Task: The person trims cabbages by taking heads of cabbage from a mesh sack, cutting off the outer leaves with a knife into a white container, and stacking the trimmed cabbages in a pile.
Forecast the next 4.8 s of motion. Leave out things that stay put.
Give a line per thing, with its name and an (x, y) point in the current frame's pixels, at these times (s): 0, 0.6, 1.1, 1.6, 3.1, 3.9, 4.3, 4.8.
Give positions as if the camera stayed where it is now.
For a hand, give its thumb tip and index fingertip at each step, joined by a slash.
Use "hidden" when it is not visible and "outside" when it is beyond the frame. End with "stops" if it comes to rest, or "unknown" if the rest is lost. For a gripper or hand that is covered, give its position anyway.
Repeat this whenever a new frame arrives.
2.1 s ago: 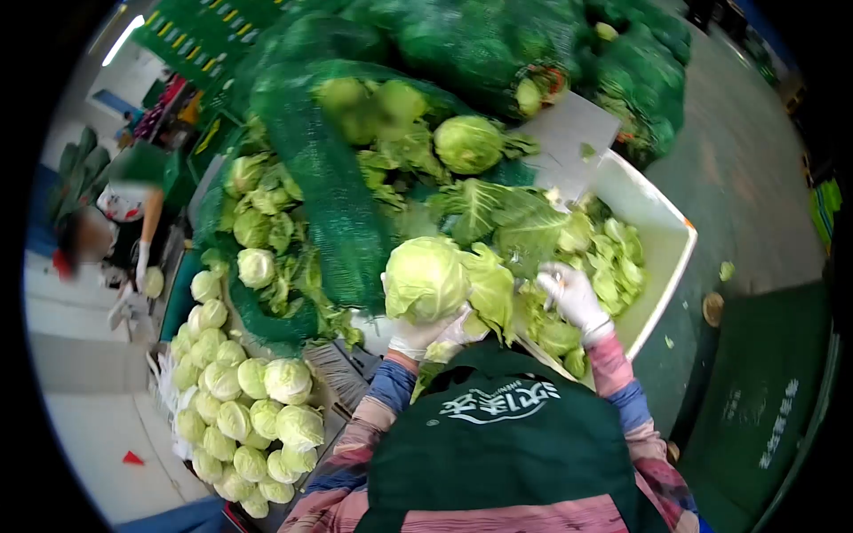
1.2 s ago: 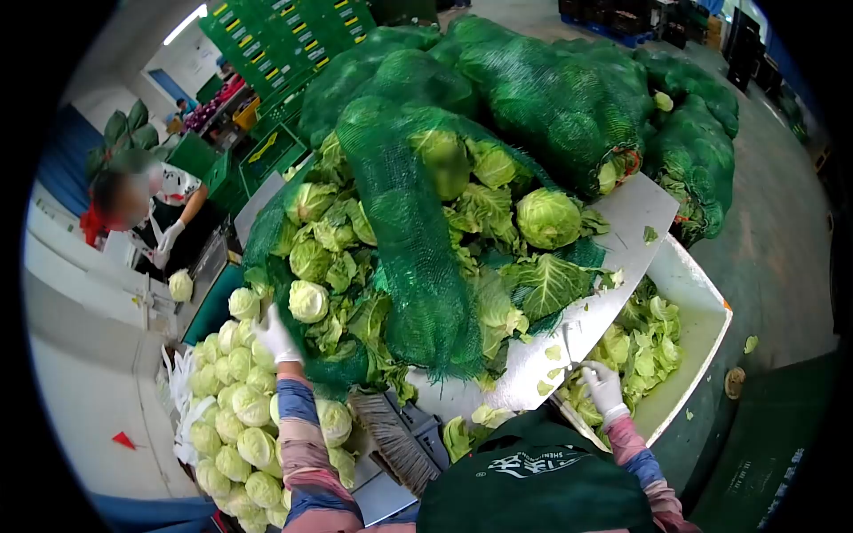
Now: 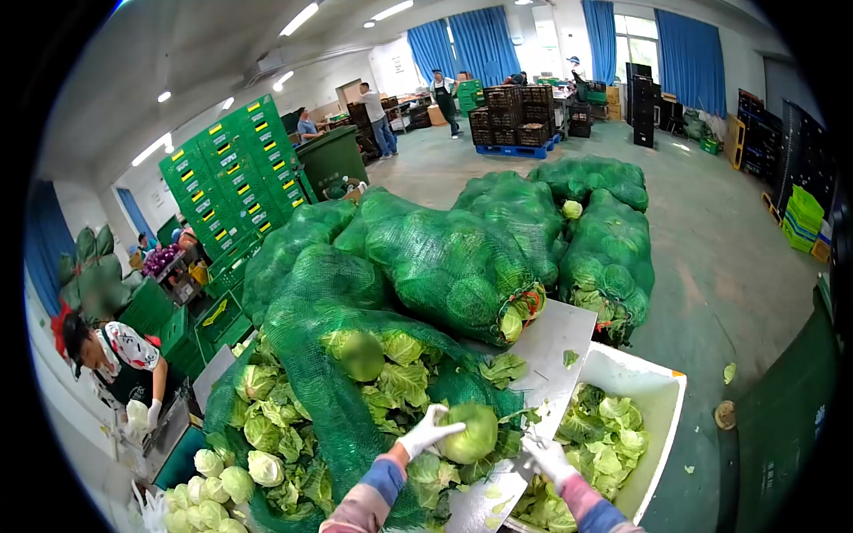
round green cabbage: (468, 433) (494, 478) (508, 486) (512, 494) (476, 477) (503, 487) stops
knife with wooden handle: (528, 433) (528, 451) (528, 451) (536, 451) (509, 482) (528, 463) (530, 473) (565, 454)
left hand: (464, 422)/(447, 412) (502, 478)/(489, 448) (514, 480)/(496, 455) (507, 458)/(466, 445) (484, 483)/(448, 456) (495, 491)/(468, 477) (507, 486)/(474, 474) (500, 490)/(464, 477)
right hand: (524, 442)/(524, 442) (520, 472)/(526, 462) (523, 461)/(528, 455) (529, 469)/(531, 469) (506, 486)/(513, 482) (529, 482)/(529, 475) (523, 491)/(533, 468) (569, 467)/(571, 452)

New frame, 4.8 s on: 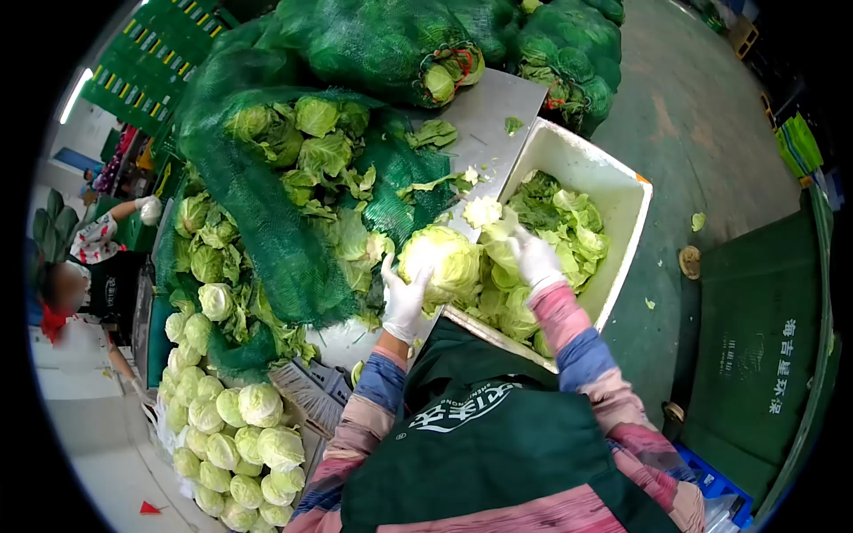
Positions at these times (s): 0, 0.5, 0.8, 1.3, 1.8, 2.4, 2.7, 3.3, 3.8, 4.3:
round green cabbage: (440, 264) (454, 258) (457, 257) (435, 265) (410, 281) (436, 265) (438, 271) (432, 278) (448, 278) (423, 277)
knife with wooden handle: (507, 229) (460, 226) (456, 220) (518, 212) (430, 234) (450, 249) (442, 227) (465, 250) (442, 226) (430, 263)
left hand: (429, 267)/(392, 255) (467, 256)/(417, 228) (469, 263)/(421, 227) (432, 278)/(401, 249) (399, 270)/(403, 274) (449, 286)/(407, 244) (448, 296)/(413, 250) (443, 281)/(394, 248) (464, 303)/(410, 260) (442, 300)/(393, 264)
right hand: (511, 245)/(513, 228) (476, 240)/(476, 213) (467, 231)/(468, 215) (517, 226)/(526, 217) (435, 269)/(446, 240) (456, 263)/(467, 234) (448, 258)/(467, 246) (459, 259)/(465, 234) (457, 241)/(471, 239) (443, 278)/(449, 255)

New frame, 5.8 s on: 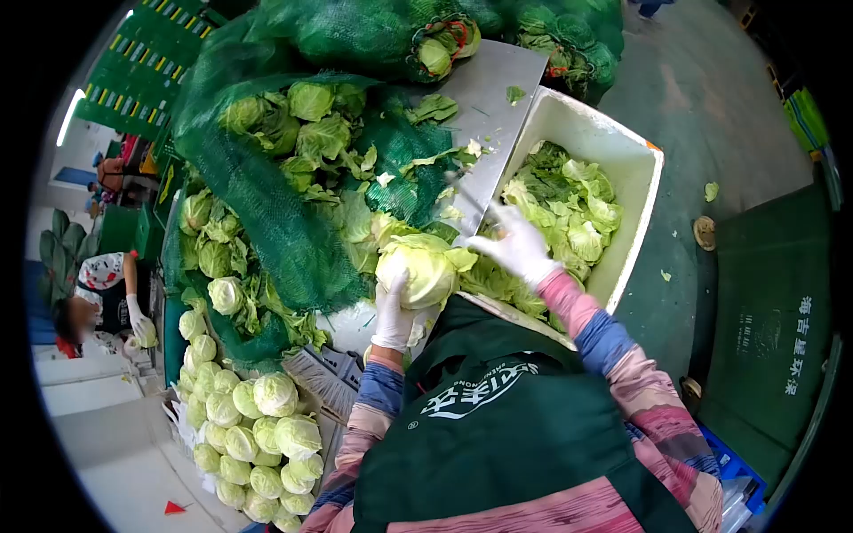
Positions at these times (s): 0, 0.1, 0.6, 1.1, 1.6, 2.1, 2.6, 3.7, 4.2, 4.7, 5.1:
round green cabbage: (417, 270) (426, 264) (427, 267) (419, 267) (430, 250) (408, 257) (405, 255) (382, 261) (413, 261) (413, 257) (403, 239)
knife with wooden handle: (473, 204) (434, 213) (491, 207) (484, 210) (423, 207) (466, 229) (475, 211) (488, 192) (470, 226) (513, 205) (435, 244)
left hand: (404, 274)/(401, 260) (424, 270)/(404, 254) (422, 277)/(402, 257) (408, 281)/(402, 264) (453, 279)/(406, 231) (417, 266)/(375, 242) (390, 252)/(373, 242) (417, 276)/(402, 244) (361, 242)/(403, 228) (396, 263)/(409, 234) (438, 261)/(432, 229)
right hand: (476, 243)/(493, 203) (440, 251)/(461, 209) (492, 241)/(504, 233) (485, 232)/(496, 228) (434, 238)/(444, 213) (460, 249)/(477, 211) (475, 239)/(482, 226) (474, 225)/(480, 194) (443, 249)/(450, 224) (500, 229)/(506, 203) (437, 275)/(436, 238)

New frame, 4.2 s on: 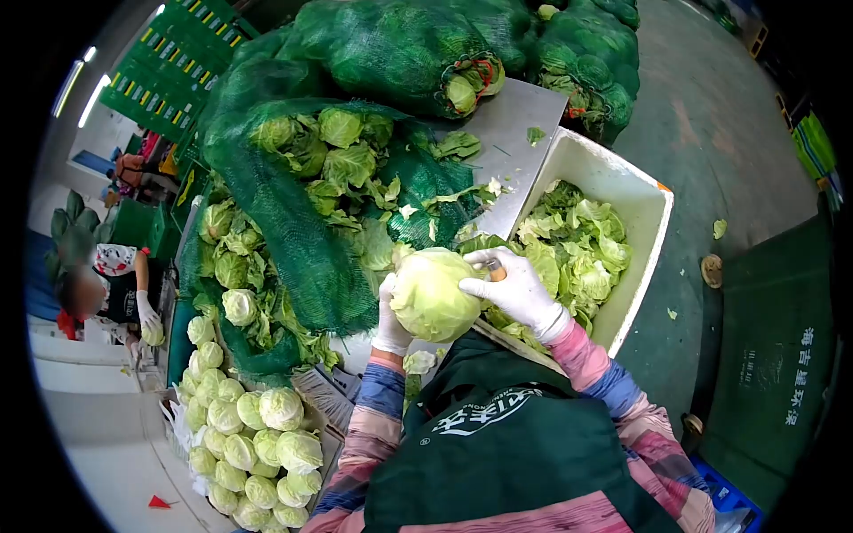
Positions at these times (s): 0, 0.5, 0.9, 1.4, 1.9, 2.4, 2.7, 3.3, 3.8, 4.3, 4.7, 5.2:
round green cabbage: (435, 293) (433, 289) (426, 272) (412, 275) (242, 324) (215, 354) stops
leafy green cabbage: hidden hidden hidden hidden hidden hidden hidden (338, 282) (379, 264) (437, 294) (452, 285) (456, 285)
knife with wooden handle: (490, 264) (531, 246) (457, 280) (492, 238) (510, 257) (483, 297) (502, 266) (520, 271) (433, 219) (479, 246) (494, 263) (503, 271)
left hand: (385, 272)/(425, 261) (417, 294)/(430, 266) (458, 295)/(453, 264) (406, 281)/(445, 263) (232, 348)/(246, 314) (215, 341)/(228, 326) (343, 203)/(346, 196) (313, 273)/(314, 285) (386, 293)/(344, 275) (410, 297)/(402, 284) (465, 291)/(410, 257) (436, 275)/(451, 275)
right hand: (464, 284)/(471, 261) (517, 268)/(523, 243) (457, 308)/(459, 274) (480, 279)/(490, 237) (504, 290)/(506, 291) (469, 302)/(469, 297) (492, 276)/(501, 252) (508, 275)/(509, 267) (418, 230)/(428, 223) (467, 274)/(467, 272) (488, 289)/(501, 276) (501, 290)/(500, 291)

